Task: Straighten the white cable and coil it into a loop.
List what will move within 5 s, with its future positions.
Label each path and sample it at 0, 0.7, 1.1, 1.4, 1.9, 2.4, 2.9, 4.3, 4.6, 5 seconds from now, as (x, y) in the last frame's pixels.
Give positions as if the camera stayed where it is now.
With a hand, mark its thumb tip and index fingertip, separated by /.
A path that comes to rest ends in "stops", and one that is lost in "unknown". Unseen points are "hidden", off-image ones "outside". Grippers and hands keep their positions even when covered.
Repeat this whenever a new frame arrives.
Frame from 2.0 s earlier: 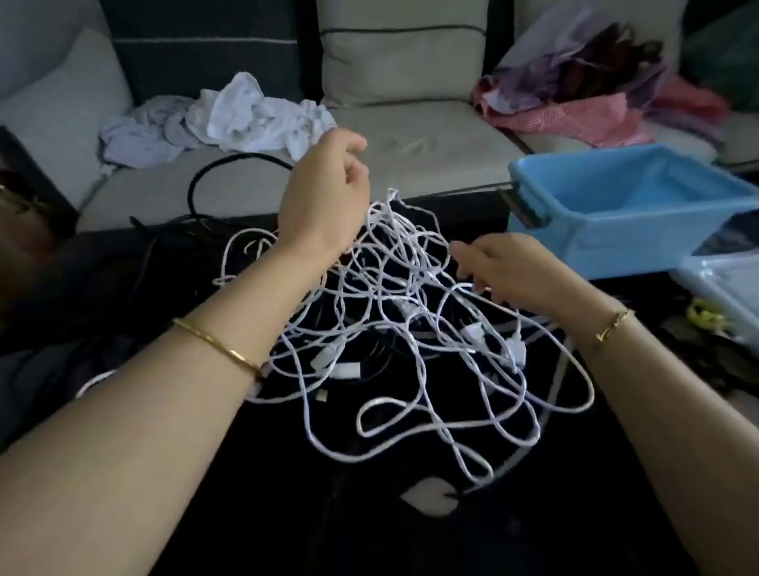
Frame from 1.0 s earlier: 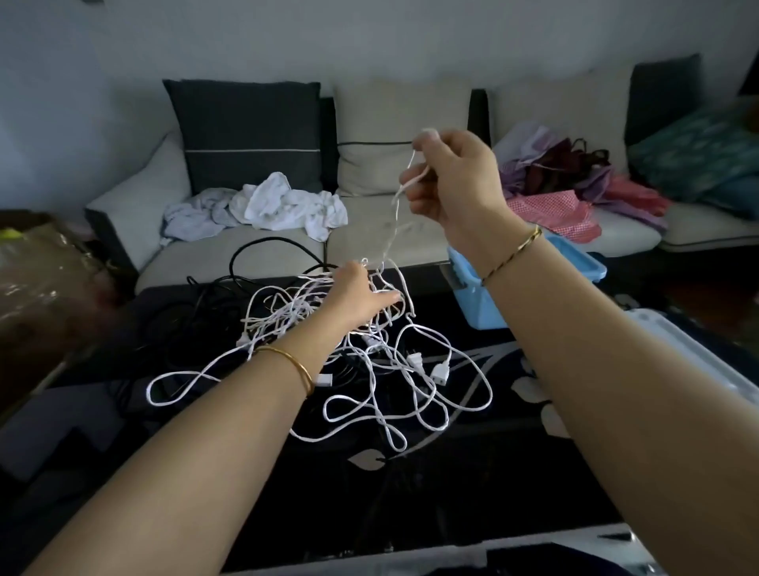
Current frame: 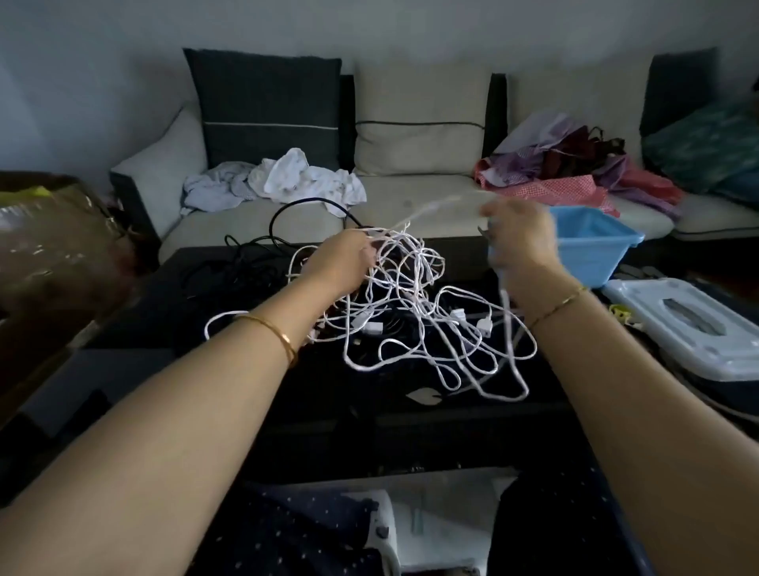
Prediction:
white extension cable: (409, 279) (439, 277) (444, 289) (439, 299) (442, 305) (430, 308) (442, 306) (408, 305) (427, 301) (429, 288)
left hand: (363, 249)/(365, 269) (402, 247)/(407, 265) (433, 227)/(439, 236) (417, 254)/(416, 264) (431, 168)/(435, 166) (421, 303)/(411, 308) (430, 232)/(438, 244) (371, 256)/(363, 232) (423, 265)/(428, 238) (441, 242)/(473, 259)
right hand: (489, 211)/(477, 216) (534, 178)/(519, 186) (474, 247)/(467, 209) (517, 211)/(505, 219) (490, 237)/(521, 187) (499, 191)/(482, 198) (471, 262)/(506, 202) (419, 315)/(429, 325) (444, 255)/(445, 263) (470, 227)/(462, 230)

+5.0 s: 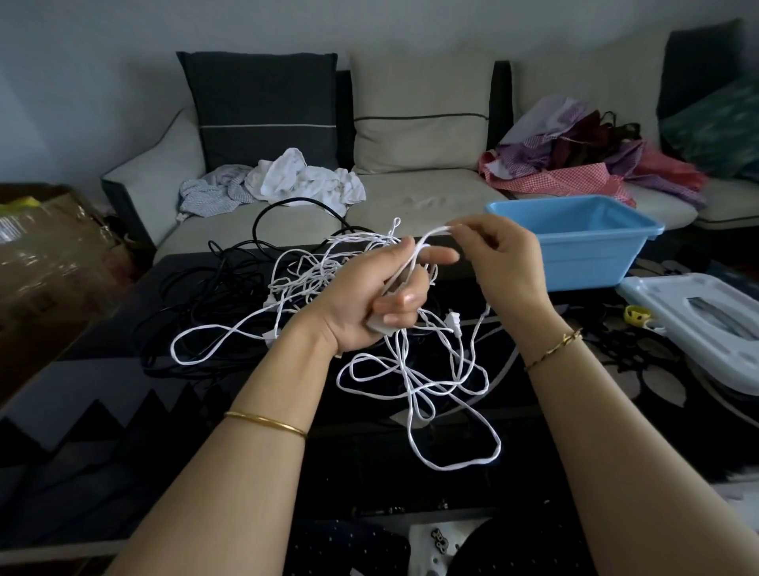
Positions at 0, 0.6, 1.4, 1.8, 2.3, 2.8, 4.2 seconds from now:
white extension cable: (406, 297) (375, 313) (391, 293) (375, 301) (419, 300) (379, 284) (388, 271)
left hand: (416, 243)/(455, 262) (331, 233)/(331, 217) (395, 223)/(436, 223) (352, 231)/(365, 240) (431, 265)/(454, 288) (373, 221)/(397, 217) (358, 224)/(368, 224)
right hand: (453, 224)/(443, 227) (382, 339)/(402, 358) (433, 270)/(418, 273) (385, 332)/(392, 347) (465, 245)/(451, 236) (411, 332)/(395, 331) (429, 302)/(431, 306)

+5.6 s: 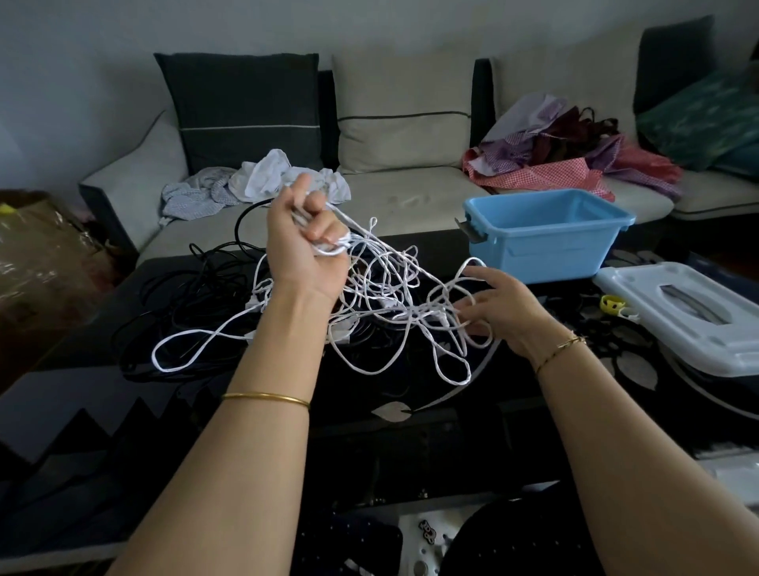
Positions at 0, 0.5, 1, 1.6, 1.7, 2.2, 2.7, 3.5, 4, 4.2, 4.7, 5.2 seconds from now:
white extension cable: (350, 243) (352, 224) (441, 239) (460, 195) (462, 193) (458, 205) (476, 194) (390, 226) (390, 209) (381, 269) (356, 239) (380, 272)
left hand: (301, 187)/(313, 179) (266, 156)/(275, 152) (338, 189)/(357, 201) (359, 227)/(370, 241) (367, 239)/(377, 247) (371, 270)/(374, 279) (393, 234)/(392, 218) (205, 220)/(173, 204) (353, 234)/(356, 233) (405, 248)/(416, 256) (344, 178)/(379, 181) (379, 217)/(380, 239)
right hand: (464, 321)/(463, 278) (494, 284)/(487, 280) (503, 236)/(437, 259) (559, 164)/(490, 164) (560, 160)/(489, 152) (533, 179)/(489, 171) (587, 153)/(547, 134) (585, 124)/(538, 113) (503, 248)/(543, 183) (431, 248)/(423, 208) (422, 272)/(412, 291) (394, 307)/(398, 317)

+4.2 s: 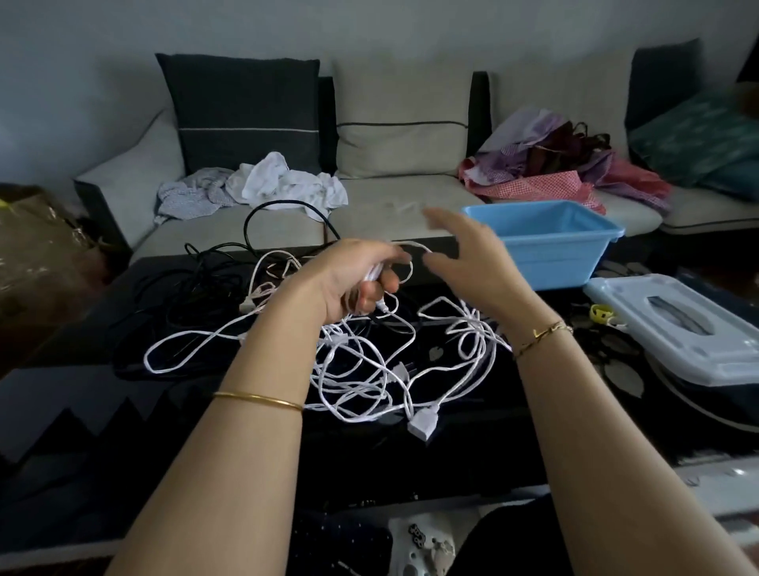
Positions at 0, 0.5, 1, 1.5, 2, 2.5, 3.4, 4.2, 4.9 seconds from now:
white extension cable: (377, 273) (354, 242) (376, 275) (417, 295) (383, 255) (383, 269) (377, 249) (393, 263) (320, 254)
left hand: (401, 252)/(412, 261) (344, 182)/(378, 186) (376, 222)/(377, 244) (429, 253)/(452, 299) (379, 206)/(418, 208) (384, 242)/(383, 252) (368, 201)/(407, 202) (399, 216)/(442, 233) (296, 208)/(309, 218)
right hand: (427, 253)/(420, 215) (418, 277)/(407, 295) (390, 310)/(393, 320) (477, 231)/(464, 224) (425, 312)/(424, 329) (424, 283)/(412, 287) (458, 306)/(452, 296) (394, 275)/(395, 265) (397, 310)/(387, 341)

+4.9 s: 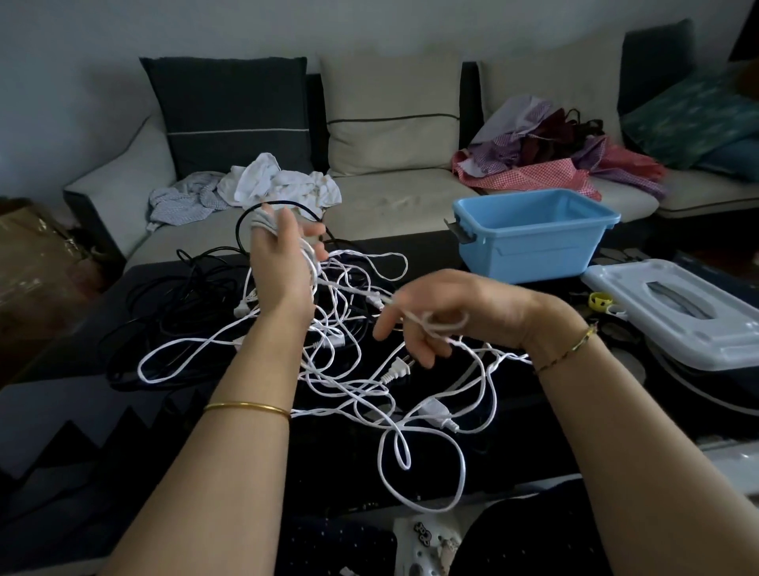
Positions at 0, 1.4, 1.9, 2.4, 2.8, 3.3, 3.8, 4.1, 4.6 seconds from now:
white extension cable: (308, 255) (341, 271) (408, 295) (403, 263) (345, 251) (378, 242) (409, 257) (364, 247) (304, 207)
left hand: (283, 209)/(297, 218) (319, 213)/(339, 222) (431, 256)/(430, 277) (410, 232)/(439, 241) (311, 208)/(341, 211) (394, 247)/(396, 267) (421, 255)/(423, 278) (354, 202)/(372, 216) (266, 145)/(300, 148)
right hand: (389, 310)/(381, 341) (389, 341)/(382, 346) (441, 258)/(438, 258) (465, 261)/(464, 281) (392, 349)/(412, 363) (423, 281)/(415, 288) (453, 280)/(470, 288) (432, 319)/(446, 313) (450, 318)/(430, 292)

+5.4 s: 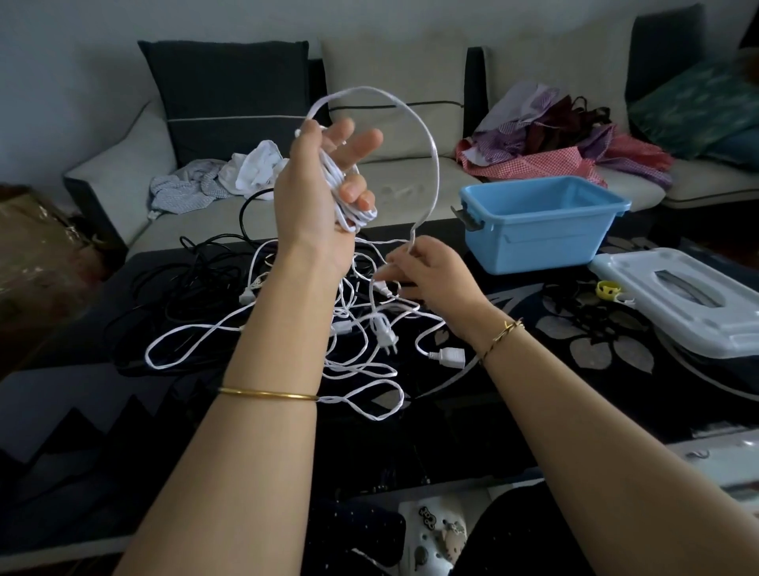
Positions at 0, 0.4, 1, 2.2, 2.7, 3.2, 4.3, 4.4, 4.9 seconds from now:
white extension cable: (346, 196) (353, 212) (385, 266) (387, 265) (379, 261) (407, 279) (356, 258) (357, 259) (420, 280)
left hand: (320, 126)/(357, 134) (336, 155)/(365, 166) (385, 271)/(393, 289) (405, 274)/(397, 276) (387, 270)/(389, 276) (421, 243)/(445, 255) (334, 207)/(362, 211) (340, 213)/(360, 233) (422, 229)/(451, 267)
right hand: (396, 250)/(391, 258) (422, 222)/(419, 236) (472, 212)/(460, 215) (496, 215)/(478, 212) (522, 267)/(543, 234) (438, 257)/(424, 234) (397, 316)/(405, 325) (393, 303)/(412, 314) (452, 223)/(445, 222)

